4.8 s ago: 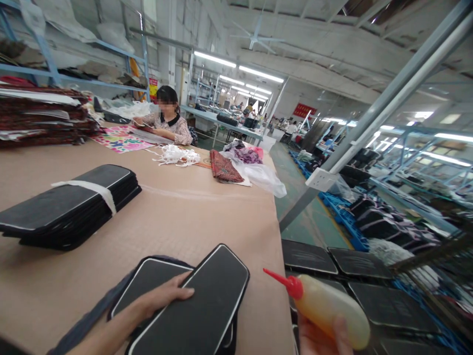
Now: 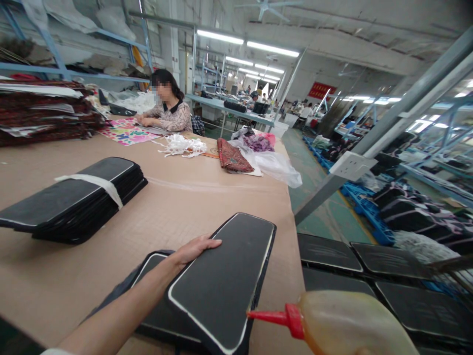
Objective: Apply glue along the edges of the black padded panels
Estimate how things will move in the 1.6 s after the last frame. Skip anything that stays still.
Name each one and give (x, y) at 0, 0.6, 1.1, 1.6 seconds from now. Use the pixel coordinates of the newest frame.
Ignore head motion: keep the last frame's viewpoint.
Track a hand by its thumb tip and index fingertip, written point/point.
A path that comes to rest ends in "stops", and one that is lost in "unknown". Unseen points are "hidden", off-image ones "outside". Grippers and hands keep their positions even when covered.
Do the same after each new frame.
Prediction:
black padded panel: (226, 276) (225, 271) (224, 255) (227, 254)
left hand: (223, 243)/(229, 239) (221, 239)/(225, 237) (216, 237)/(218, 234) (212, 242)/(213, 238)

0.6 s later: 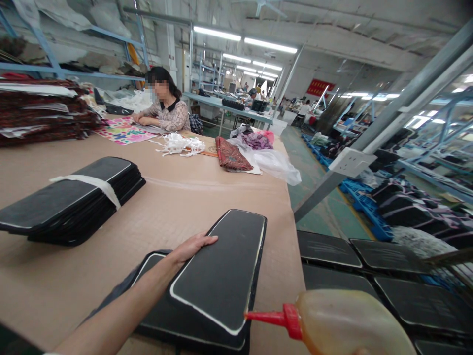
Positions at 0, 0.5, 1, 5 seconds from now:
black padded panel: (224, 271) (223, 255) (226, 254) (185, 259)
left hand: (220, 239)/(224, 237) (215, 237)/(217, 234) (211, 241)/(212, 238) (177, 240)/(203, 214)

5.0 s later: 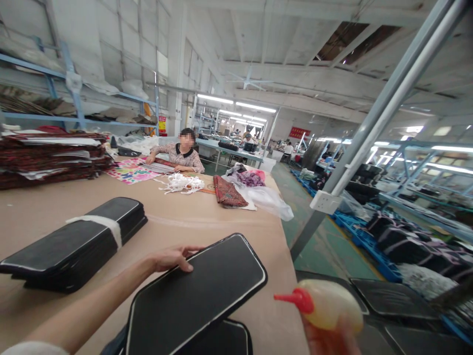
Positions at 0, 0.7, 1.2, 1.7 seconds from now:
black padded panel: (196, 294) (185, 310) (189, 305) (193, 303)
glue squeeze bottle with red nozzle: hidden (329, 284) (335, 294) (333, 302)
left hand: (191, 273)/(210, 250) (179, 281)/(206, 260) (183, 280)/(205, 256) (187, 280)/(206, 257)

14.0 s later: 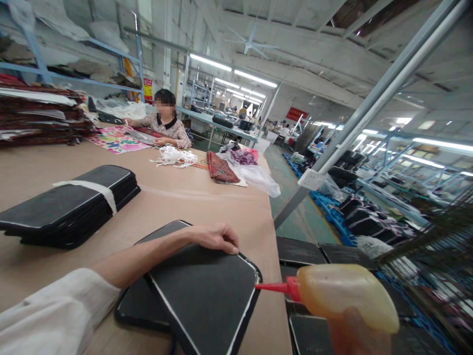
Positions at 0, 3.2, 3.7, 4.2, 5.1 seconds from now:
black padded panel: (201, 286) (194, 276) (195, 273) (188, 275) (186, 286)
glue squeeze bottle with red nozzle: (341, 295) hidden hidden hidden (290, 267)
left hand: (239, 255)/(235, 258) (219, 227)/(216, 233) (217, 228)/(211, 233) (215, 228)/(208, 234) (212, 233)/(209, 237)

